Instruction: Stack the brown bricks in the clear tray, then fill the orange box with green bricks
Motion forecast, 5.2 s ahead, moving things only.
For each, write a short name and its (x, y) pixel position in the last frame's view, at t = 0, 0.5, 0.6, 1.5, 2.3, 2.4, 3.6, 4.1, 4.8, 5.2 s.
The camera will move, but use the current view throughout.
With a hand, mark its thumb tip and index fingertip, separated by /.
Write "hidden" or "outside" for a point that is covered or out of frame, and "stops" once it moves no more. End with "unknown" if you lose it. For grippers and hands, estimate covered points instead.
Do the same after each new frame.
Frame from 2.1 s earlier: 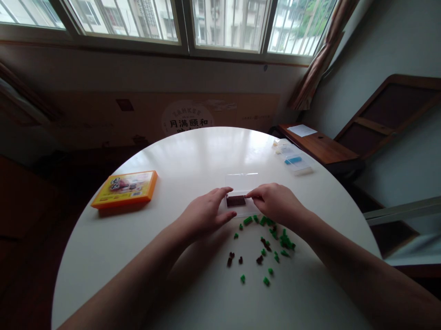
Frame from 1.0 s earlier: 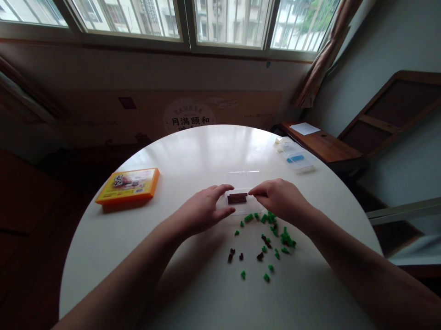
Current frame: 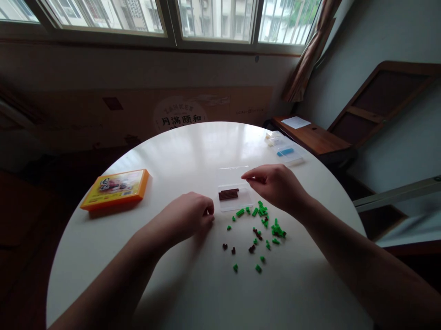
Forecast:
left hand: (210, 218)/(210, 222) (214, 223)/(214, 227) (214, 227)/(214, 230) (212, 229)/(215, 232) (225, 200)/(227, 201) (227, 201)/(230, 200) (218, 203)/(222, 192) stops
right hand: (250, 179)/(241, 179) (250, 178)/(241, 178) (251, 179)/(241, 178) (248, 186)/(238, 187) (245, 192)/(236, 194) (244, 193)/(233, 194) (250, 191)/(241, 196) (248, 191)/(240, 195) (247, 191)/(239, 195) (246, 191)/(236, 194)

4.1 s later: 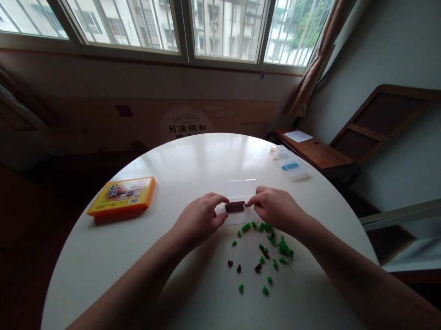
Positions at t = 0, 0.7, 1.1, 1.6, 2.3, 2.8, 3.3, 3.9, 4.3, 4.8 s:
small brown brick: (230, 263) (230, 263) (230, 263) (230, 263) (230, 263) (230, 263) (231, 263) (224, 249) stops
small brown brick: (239, 269) (239, 269) (239, 269) (239, 269) (239, 269) (239, 269) (239, 269) (239, 269) (239, 268) (244, 233)
left hand: (225, 215)/(230, 205) (225, 216)/(229, 206) (225, 216)/(229, 206) (225, 216)/(229, 206) (225, 216)/(229, 204) (228, 234)/(225, 236) (225, 260)/(226, 264) (218, 250)/(220, 257) (217, 249)/(217, 256) (216, 249)/(215, 256)
right hand: (255, 204)/(247, 208) (254, 204)/(246, 208) (253, 205)/(243, 207) (253, 206)/(244, 209) (255, 203)/(247, 207) (255, 214)/(245, 218) (263, 224)/(257, 229) (254, 255)/(248, 264) (250, 266)/(250, 272) (243, 263)/(249, 269)

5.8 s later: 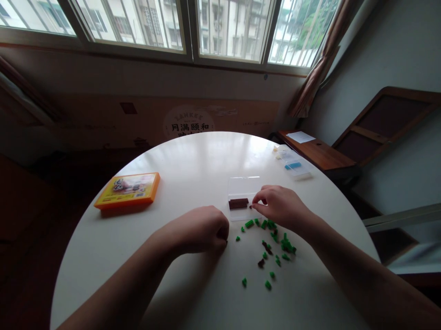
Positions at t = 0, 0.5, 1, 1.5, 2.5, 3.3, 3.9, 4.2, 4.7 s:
small brown brick: (226, 243) (226, 242) (226, 243) (226, 243) (226, 243) (226, 243) (226, 243) (227, 238) (238, 209)
left hand: (219, 245)/(222, 249) (219, 244)/(223, 248) (219, 244)/(223, 249) (219, 244)/(222, 248) (219, 244)/(222, 249) (220, 244)/(222, 249) (220, 244)/(222, 249) (221, 238)/(224, 243) (234, 211)/(235, 213)
right hand: (254, 204)/(254, 207) (253, 204)/(252, 207) (252, 203)/(250, 205) (252, 203)/(250, 204) (251, 201)/(250, 203) (252, 202)/(249, 202) (251, 202)/(250, 203) (255, 198)/(252, 200) (246, 211)/(242, 210)

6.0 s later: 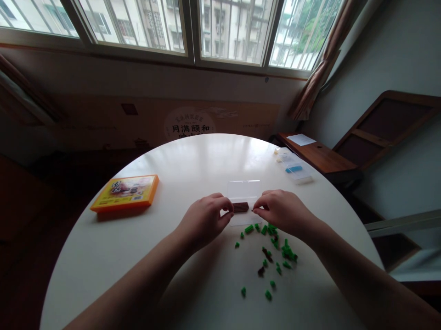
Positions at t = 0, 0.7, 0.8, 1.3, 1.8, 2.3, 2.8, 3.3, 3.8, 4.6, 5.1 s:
small brown brick: (265, 250) (265, 250) (265, 250) (265, 250) (265, 250) (265, 250) (265, 250) (265, 250) (265, 250) (259, 249) (255, 250)
left hand: (231, 215)/(232, 215) (230, 215)/(232, 216) (230, 216)/(232, 217) (230, 217)/(231, 216) (229, 217)/(231, 216) (230, 217)/(231, 217) (231, 216)/(231, 215) (239, 255)/(247, 261) (253, 273)/(266, 279) (240, 266)/(248, 273) (233, 258)/(240, 269)
right hand: (256, 210)/(255, 213) (253, 211)/(253, 213) (253, 211)/(252, 213) (252, 210)/(252, 213) (252, 210)/(252, 212) (252, 210)/(252, 212) (257, 203)/(255, 205) (277, 238)/(271, 247) (289, 245)/(275, 253) (272, 246)/(261, 256) (266, 246)/(258, 255)

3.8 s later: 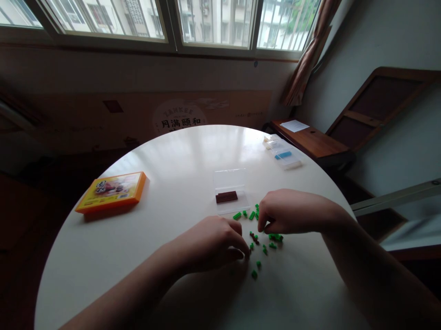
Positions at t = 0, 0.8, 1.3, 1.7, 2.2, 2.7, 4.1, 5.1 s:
small brown brick: (247, 257) hidden hidden hidden hidden hidden (232, 245) (232, 245)
small brown brick: (252, 236) (247, 235) (242, 236) (242, 232) (247, 210) (241, 197) (239, 194) (238, 194)
left hand: (239, 257)/(250, 262) (227, 253)/(234, 258) (219, 245)/(226, 255) (220, 238)/(224, 246) (223, 238)/(227, 244) (231, 237)/(237, 243) (217, 202)/(212, 203) (217, 203)/(212, 203)
right hand: (273, 229)/(260, 238) (257, 231)/(247, 241) (251, 231)/(243, 240) (249, 229)/(245, 236) (255, 211)/(249, 216) (246, 196)/(242, 199) (241, 193)/(238, 195) (240, 194)/(238, 195)

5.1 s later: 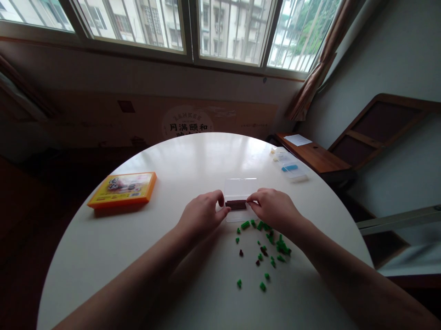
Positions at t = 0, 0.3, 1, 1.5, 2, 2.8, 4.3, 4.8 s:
left hand: (227, 209)/(222, 208) (228, 209)/(222, 208) (228, 208)/(221, 208) (239, 254)/(244, 253) (231, 249)/(241, 259) (230, 254)/(237, 260) stops
right hand: (250, 202)/(247, 203) (250, 201)/(247, 202) (252, 200)/(248, 201) (270, 192)/(263, 191) (286, 220)/(273, 225) (277, 233)/(268, 240) (257, 202)/(252, 202) (259, 200)/(250, 199)

